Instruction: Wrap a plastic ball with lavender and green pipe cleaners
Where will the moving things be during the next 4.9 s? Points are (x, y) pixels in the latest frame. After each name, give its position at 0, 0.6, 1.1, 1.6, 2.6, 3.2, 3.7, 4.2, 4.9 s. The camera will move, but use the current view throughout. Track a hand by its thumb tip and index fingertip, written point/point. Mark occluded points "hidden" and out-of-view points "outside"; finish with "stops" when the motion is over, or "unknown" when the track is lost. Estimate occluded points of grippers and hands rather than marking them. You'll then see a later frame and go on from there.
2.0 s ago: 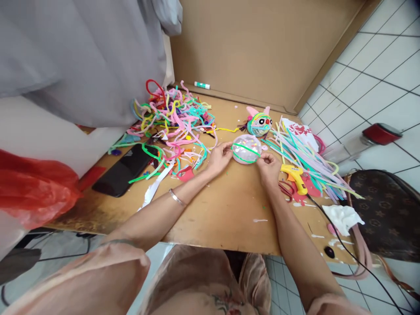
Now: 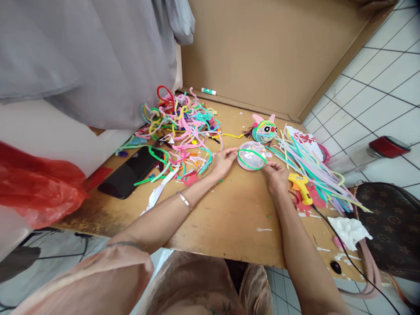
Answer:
green pipe cleaner loop: (253, 152) (252, 149) (252, 150) (250, 153) (251, 155) (251, 153) (245, 158) (237, 165) (224, 167)
left hand: (236, 153)/(240, 150) (239, 153)/(240, 150) (238, 154)/(238, 150) (236, 156)/(237, 151) (238, 157)/(235, 152) (237, 158)/(239, 152) (247, 165)/(236, 154) (236, 153)/(234, 153) (230, 156)/(229, 149)

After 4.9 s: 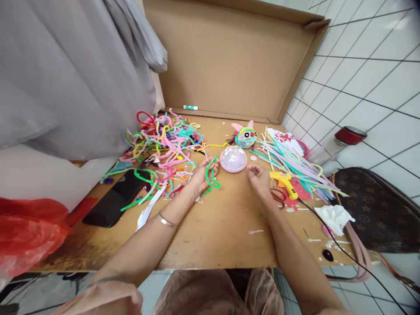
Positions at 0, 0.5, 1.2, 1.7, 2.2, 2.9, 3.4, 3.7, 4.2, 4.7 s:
green pipe cleaner loop: (210, 176) (210, 178) (222, 181) (219, 183) (218, 178) (218, 183) stops
yellow hot glue gun: (284, 181) (283, 178) (289, 170) (263, 155) (259, 159) (258, 160) (257, 160) (257, 160) (257, 160) (278, 159)
left hand: (215, 164)/(213, 158) (215, 165)/(216, 158) (227, 168)/(218, 163) (224, 168)/(219, 163) (227, 165)/(224, 166) stops
right hand: (247, 171)/(245, 168) (273, 177)/(287, 180) (281, 174)/(295, 174) (251, 161)/(263, 163) (251, 166)/(260, 166) (252, 167)/(259, 165) (252, 168)/(257, 167) (253, 168)/(257, 167) (254, 168)/(257, 167) (266, 167)/(273, 167)

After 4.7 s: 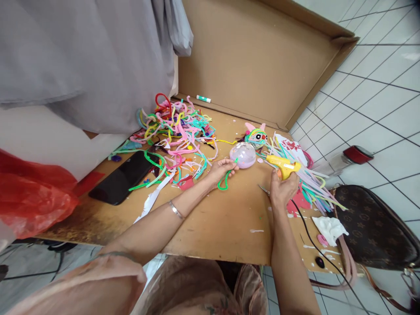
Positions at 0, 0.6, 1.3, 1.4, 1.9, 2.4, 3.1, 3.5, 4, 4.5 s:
clear plastic ball with lavender wrap: (243, 156) (243, 156) (243, 156) (243, 156) (243, 156) (244, 153) (246, 156) (240, 167) (243, 172) (244, 172)
green pipe cleaner loop: (225, 179) (226, 172) (224, 165) (225, 165) (225, 165) (237, 158) (264, 161) (258, 172) (243, 177) (245, 174)
yellow hot glue gun: (284, 166) (286, 190) stops
left hand: (239, 164)/(234, 165) (231, 153)/(227, 158) (229, 147)/(227, 151) (230, 146)/(227, 151) (230, 147)/(226, 151) (233, 150)/(237, 152) (252, 161)/(237, 147) (240, 182)/(239, 156) (230, 179)/(232, 166) (233, 169)/(230, 170)
right hand: (274, 172)/(281, 173) (261, 176)/(270, 172) (223, 156)/(226, 162) (229, 154)/(227, 162) (223, 162)/(222, 152) (233, 157)/(232, 155) (268, 154)/(262, 153) (261, 170)/(259, 172) (248, 178)/(244, 179) (250, 175)/(245, 174)

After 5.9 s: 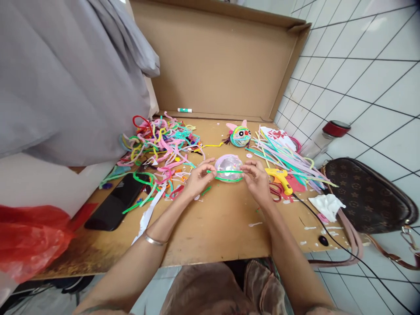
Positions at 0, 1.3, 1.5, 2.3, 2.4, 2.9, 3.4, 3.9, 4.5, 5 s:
clear plastic ball with lavender wrap: (228, 168) (221, 164) (223, 163) (225, 160) (225, 158) (226, 163) (226, 167) stops
green pipe cleaner loop: (227, 172) (221, 168) (222, 166) (227, 165) (225, 161) (225, 166) (225, 170) (226, 177) stops
left hand: (216, 174)/(216, 175) (206, 168)/(205, 170) (207, 168)/(206, 171) (212, 169)/(212, 171) (211, 165)/(211, 167) (210, 165)/(209, 169) (210, 171)/(209, 173) (212, 178)/(212, 180) stops
right hand: (241, 173)/(239, 169) (237, 169)/(232, 164) (237, 166)/(235, 164) (239, 161)/(239, 160) (238, 160)/(238, 160) (238, 166)/(239, 164) (237, 170)/(239, 169) (238, 174)/(242, 173) (238, 176)/(243, 174) (239, 175)/(243, 169)

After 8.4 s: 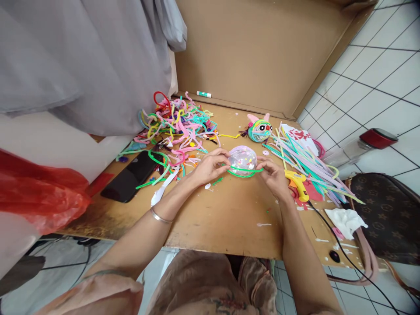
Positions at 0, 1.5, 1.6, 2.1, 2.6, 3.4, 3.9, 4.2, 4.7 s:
left hand: (230, 167)/(230, 168) (229, 169)/(224, 163) stops

